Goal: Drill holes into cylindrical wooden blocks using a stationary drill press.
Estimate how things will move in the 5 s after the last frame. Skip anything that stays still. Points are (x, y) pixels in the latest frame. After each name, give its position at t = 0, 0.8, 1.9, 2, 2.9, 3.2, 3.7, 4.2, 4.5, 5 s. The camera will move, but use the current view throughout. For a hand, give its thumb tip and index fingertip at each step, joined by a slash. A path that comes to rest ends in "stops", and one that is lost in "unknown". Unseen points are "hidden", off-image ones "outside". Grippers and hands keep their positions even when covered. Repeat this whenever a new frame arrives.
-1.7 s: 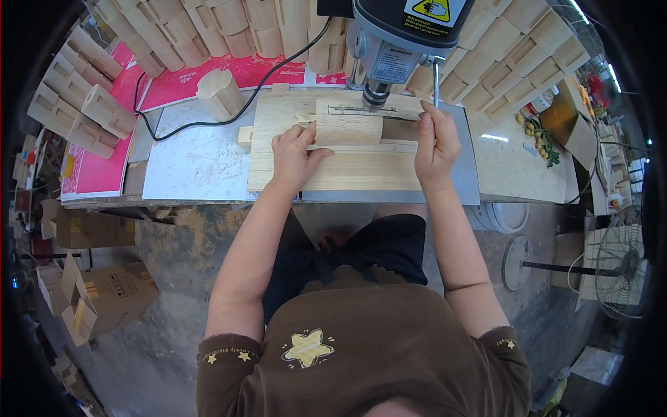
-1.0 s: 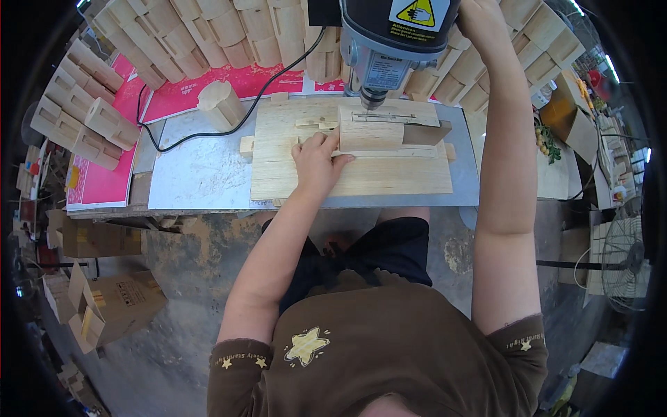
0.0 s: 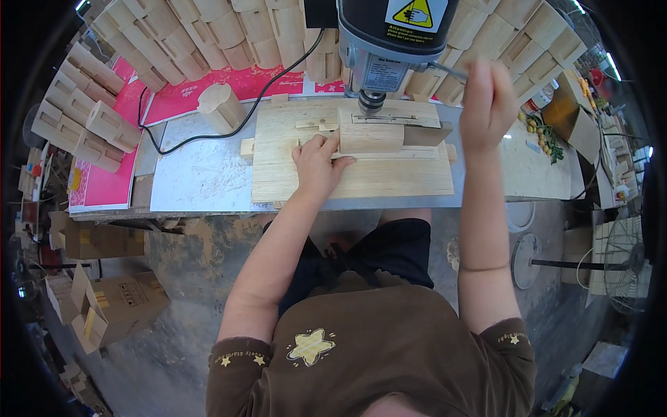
slotted cylindrical wooden block: (372, 132) (339, 171) (138, 168) (107, 147) (81, 108) stops
slotted cylindrical wooden block: (221, 108) (221, 108) (221, 108) (221, 108) (221, 108) (221, 108) (223, 105) (247, 148) (300, 180) (318, 181)
wooden drilling jig with guide arm: (419, 137) (410, 166) (396, 175) (401, 176) (399, 186) (398, 185) (392, 178) (386, 169) stops
left hand: (350, 161)/(342, 130) (329, 185)/(319, 162) (168, 172)/(146, 175) (139, 149)/(120, 156) (97, 107)/(77, 124) (174, 94)/(139, 94) (240, 116)/(209, 111) (237, 130)/(230, 110) (306, 169)/(304, 149) (324, 161)/(325, 152)
right hand: (472, 66)/(463, 62) (429, 165)/(430, 152) (432, 180)/(436, 168) (434, 183)/(438, 171) (435, 194)/(439, 182) (433, 191)/(437, 179) (427, 187)/(430, 174) (422, 169)/(425, 154) (421, 162)/(420, 147) (424, 161)/(421, 147)

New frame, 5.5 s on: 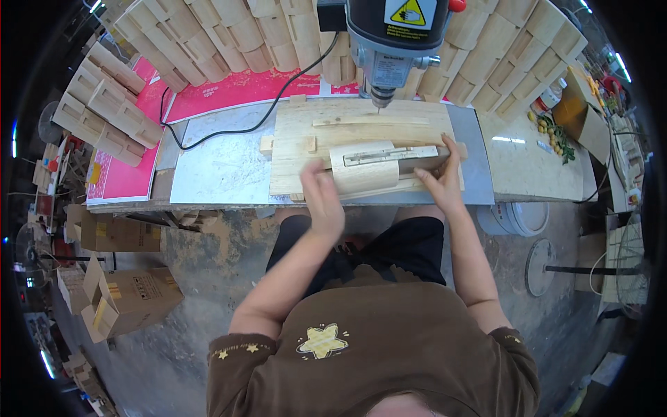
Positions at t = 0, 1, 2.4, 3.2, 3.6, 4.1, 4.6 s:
slotted cylindrical wooden block: (364, 169) (360, 129) (359, 128) (382, 128) stops
wooden drilling jig with guide arm: (412, 167) (406, 131) (404, 130) (429, 131) (428, 134) (420, 132) (432, 132)
drill press feed lever with red knob: (454, 9) (454, 9) (434, 86) (448, 33) (443, 75) (436, 86) (450, 25)
left hand: (326, 171)/(318, 155) (342, 158)/(335, 133) (341, 158)/(335, 130) (360, 157)/(355, 131) stops
right hand: (414, 171)/(438, 136) (405, 133)/(439, 107) (429, 117)/(428, 109) outside/(448, 3) (454, 94)/(449, 95) (429, 121)/(430, 112) outside

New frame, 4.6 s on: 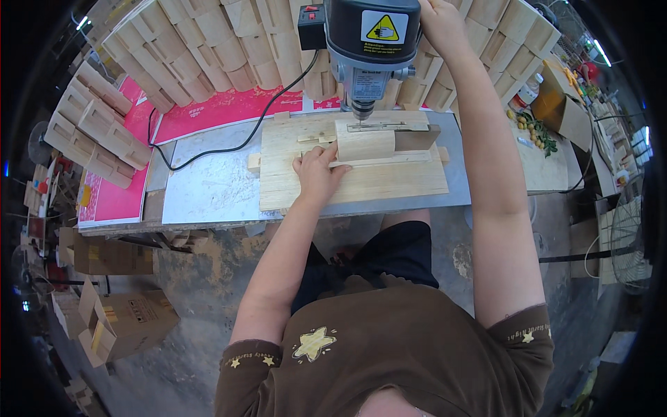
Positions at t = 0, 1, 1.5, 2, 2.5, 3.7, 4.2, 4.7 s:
slotted cylindrical wooden block: (366, 141) (279, 200) (302, 202) (350, 187) (355, 141) (344, 143) (343, 144) (369, 141)
wooden drilling jig with guide arm: (411, 140) (366, 193) (383, 199) (395, 189) (395, 141) (390, 142) (390, 143) (413, 141)
drill press feed lever with red knob: (420, 35) (430, 18) (430, 18) (430, 18) (430, 18) (416, 86) (417, 87) (428, 40)
left hand: (347, 170)/(339, 144) (249, 185)/(252, 204) (279, 183)/(280, 202) (334, 199)/(323, 191) (337, 174)/(327, 145) (324, 174)/(320, 149) (324, 174)/(320, 152) (345, 171)/(341, 145)
right hand: outside/(418, 5) (403, 186)/(401, 173) (418, 191)/(417, 178) (409, 188)/(408, 173) (404, 142)/(407, 123) (423, 108)/(421, 104) (421, 103)/(421, 99) (419, 4)/(425, 22)

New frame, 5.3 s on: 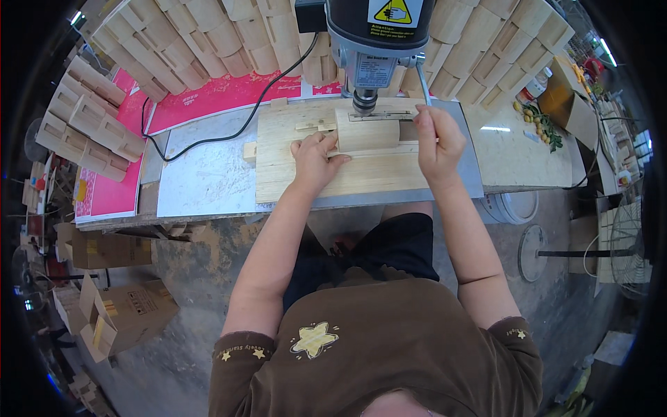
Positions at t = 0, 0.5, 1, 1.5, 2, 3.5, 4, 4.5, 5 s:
slotted cylindrical wooden block: (368, 130) (368, 129) (369, 129) (254, 190) (266, 206) (346, 132) (346, 131) (346, 131) (354, 131)
wooden drilling jig with guide arm: (409, 131) (415, 131) (416, 130) (407, 186) (367, 191) (393, 132) (395, 132) (395, 132) (403, 131)
drill press feed lever with red knob: (424, 84) (433, 68) (443, 3) (443, 3) (443, 3) (443, 3) (436, 30) (422, 84) (435, 53)
left hand: (346, 159)/(340, 143) (346, 158)/(339, 144) (353, 155)/(342, 135) (237, 182)/(237, 184) (233, 188)/(240, 201) (327, 164)/(316, 138) (328, 162)/(318, 141) (327, 160)/(320, 142) (335, 162)/(328, 136)
right hand: (422, 114)/(419, 111) (442, 72)/(439, 67) (433, 79)/(429, 66) (445, 177)/(442, 164) (416, 184)/(414, 164) (414, 115)/(418, 95) outside/(435, 5) (418, 115)/(415, 104) (451, 27)/(452, 36)

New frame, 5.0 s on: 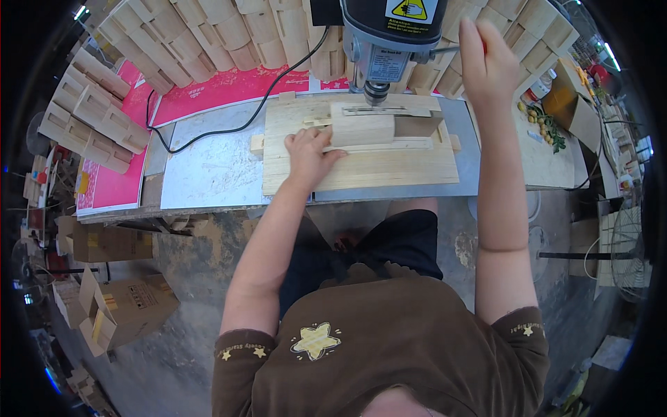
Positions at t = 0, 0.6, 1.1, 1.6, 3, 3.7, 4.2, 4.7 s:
slotted cylindrical wooden block: (363, 125) (377, 123) (379, 124) (380, 124) (179, 182) (70, 94) (72, 93) (72, 89)
wooden drilling jig with guide arm: (411, 127) (423, 126) (414, 126) (425, 128) (382, 170) (389, 182) (389, 187) (385, 188)
drill press feed lever with red knob: (447, 50) (444, 62) (433, 82) (445, 19) hidden hidden hidden hidden
left hand: (343, 156)/(336, 130) (356, 152)/(349, 129) (356, 154)/(351, 128) (361, 153)/(351, 128) (201, 185)/(174, 188) (79, 94)/(68, 106) (78, 88)/(66, 104) (107, 87)/(80, 100)
right hand: (463, 26)/(463, 34) (462, 60)/(458, 63) (425, 114)/(424, 106) outside/(442, 0) (418, 168)/(421, 155) (426, 184)/(427, 173) (425, 193)/(429, 181) (423, 192)/(426, 179)

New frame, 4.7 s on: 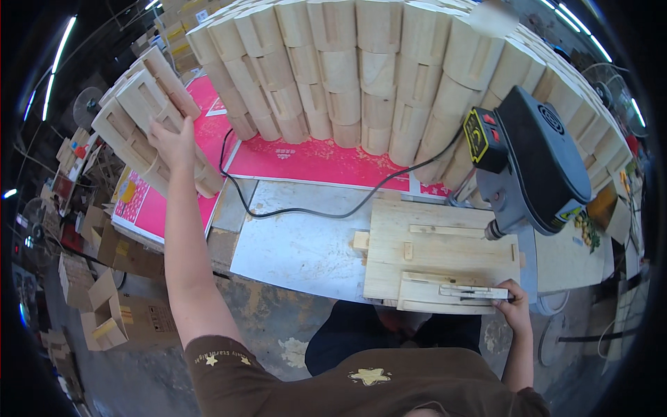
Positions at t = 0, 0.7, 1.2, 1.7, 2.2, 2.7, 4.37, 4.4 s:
wooden drilling jig with guide arm: (461, 296) (461, 295) (470, 301) (480, 310) (483, 315) (478, 312) (465, 304) (465, 304)
tall stack of wooden cylinders: (222, 85) (222, 85) (223, 81) (226, 87) (227, 86) (221, 91) (278, 114) (278, 115)
left hand: (188, 116)/(151, 117) (295, 148)/(265, 134) (242, 131)/(219, 129) (251, 117)/(230, 110) (252, 112)/(230, 102) (247, 122)/(226, 116) (308, 157)/(283, 141) (308, 158)/(282, 142)
right hand: (492, 303)/(496, 292) (490, 302)/(494, 291) (500, 308)/(503, 296) (503, 316)/(508, 303) (503, 318)/(509, 306) (503, 314)/(507, 304) (496, 308)/(498, 294) (496, 308)/(498, 294)

